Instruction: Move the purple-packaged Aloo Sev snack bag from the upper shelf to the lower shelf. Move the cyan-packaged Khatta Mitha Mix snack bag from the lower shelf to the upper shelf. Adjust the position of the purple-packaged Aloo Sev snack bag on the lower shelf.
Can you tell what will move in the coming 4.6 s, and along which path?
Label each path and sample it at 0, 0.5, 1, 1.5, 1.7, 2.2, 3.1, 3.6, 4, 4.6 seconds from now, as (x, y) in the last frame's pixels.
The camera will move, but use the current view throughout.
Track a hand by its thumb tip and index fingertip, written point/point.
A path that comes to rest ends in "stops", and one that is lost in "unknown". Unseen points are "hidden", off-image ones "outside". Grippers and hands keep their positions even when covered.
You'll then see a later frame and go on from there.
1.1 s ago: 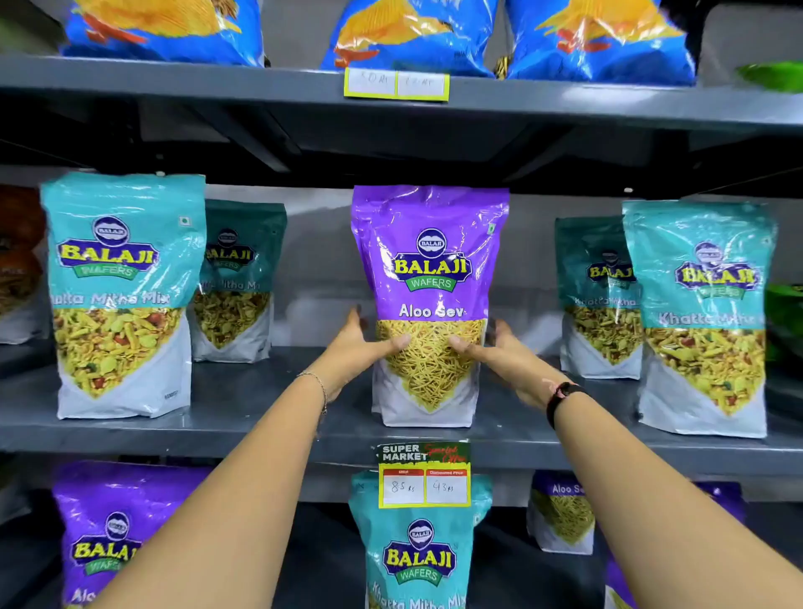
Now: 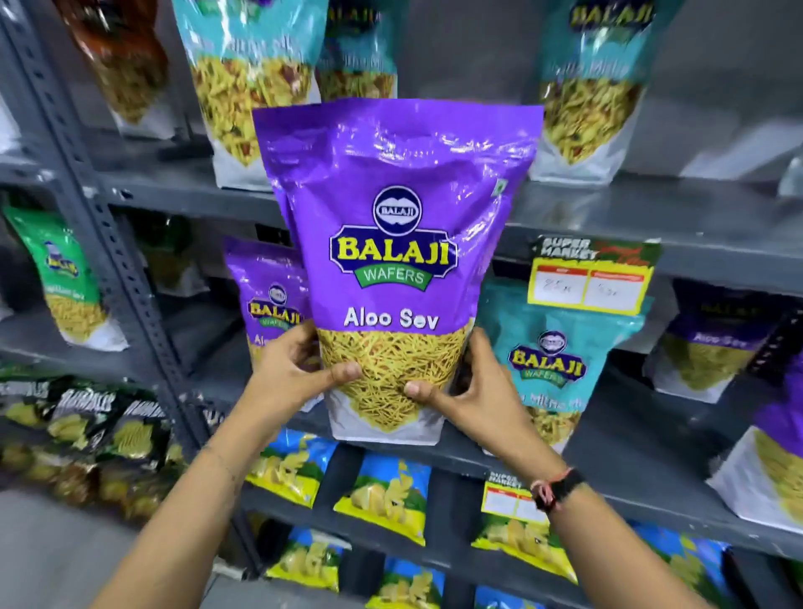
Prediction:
purple Aloo Sev snack bag: (394, 276) (414, 344) (411, 339) (417, 344) (417, 344) (417, 344) (417, 344) (417, 344) (417, 344) (445, 348)
cyan Khatta Mitha Mix snack bag: (547, 374) (547, 374) (547, 374) (544, 364) (550, 371) (588, 401) outside (654, 30) (598, 215) (598, 215)
left hand: (361, 377)/(348, 340) (394, 400)/(388, 369) (392, 388)/(368, 356) (509, 428)/(478, 371) (515, 432)/(498, 385) (538, 481)/(511, 412) (636, 102)/(592, 58) (554, 148)/(529, 110) (390, 361)/(372, 331) (419, 425)/(409, 390)
right hand: (401, 386)/(433, 336) (416, 411)/(440, 376) (418, 402)/(457, 363) (531, 434)/(554, 387) (542, 435)/(565, 400) (579, 491)/(611, 444) (706, 72)/(755, 24) (669, 128)/(739, 94) (458, 406)/(469, 368) (467, 421)/(476, 401)

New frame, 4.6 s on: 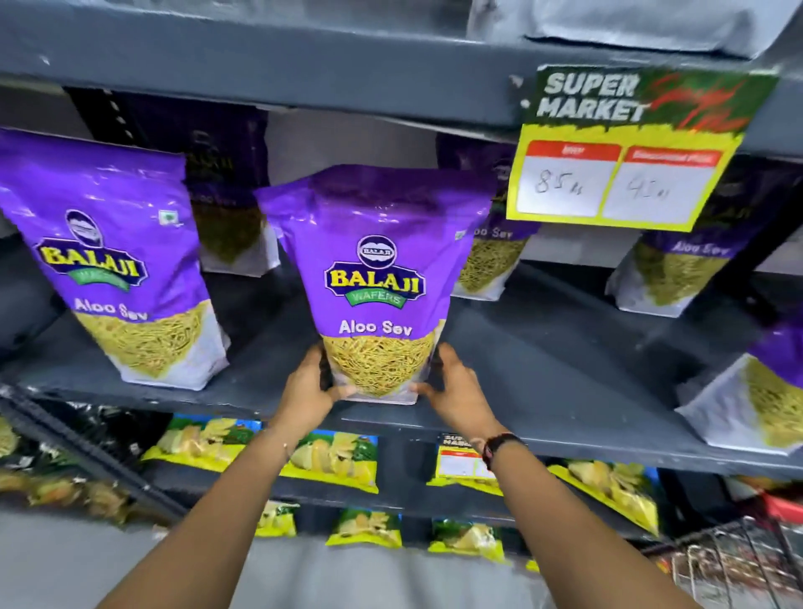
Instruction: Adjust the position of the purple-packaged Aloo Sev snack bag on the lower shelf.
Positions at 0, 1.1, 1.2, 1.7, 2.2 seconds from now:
purple Aloo Sev snack bag: (378, 291) (488, 320) (489, 321) (488, 318) (581, 347)
left hand: (352, 393)/(336, 349) (443, 413)/(432, 367) (444, 412)/(432, 365) (444, 411)/(431, 360) (335, 132)/(308, 56)
right hand: (413, 382)/(422, 355) (494, 416)/(510, 369) (494, 417)/(511, 368) (494, 419)/(508, 377) outside

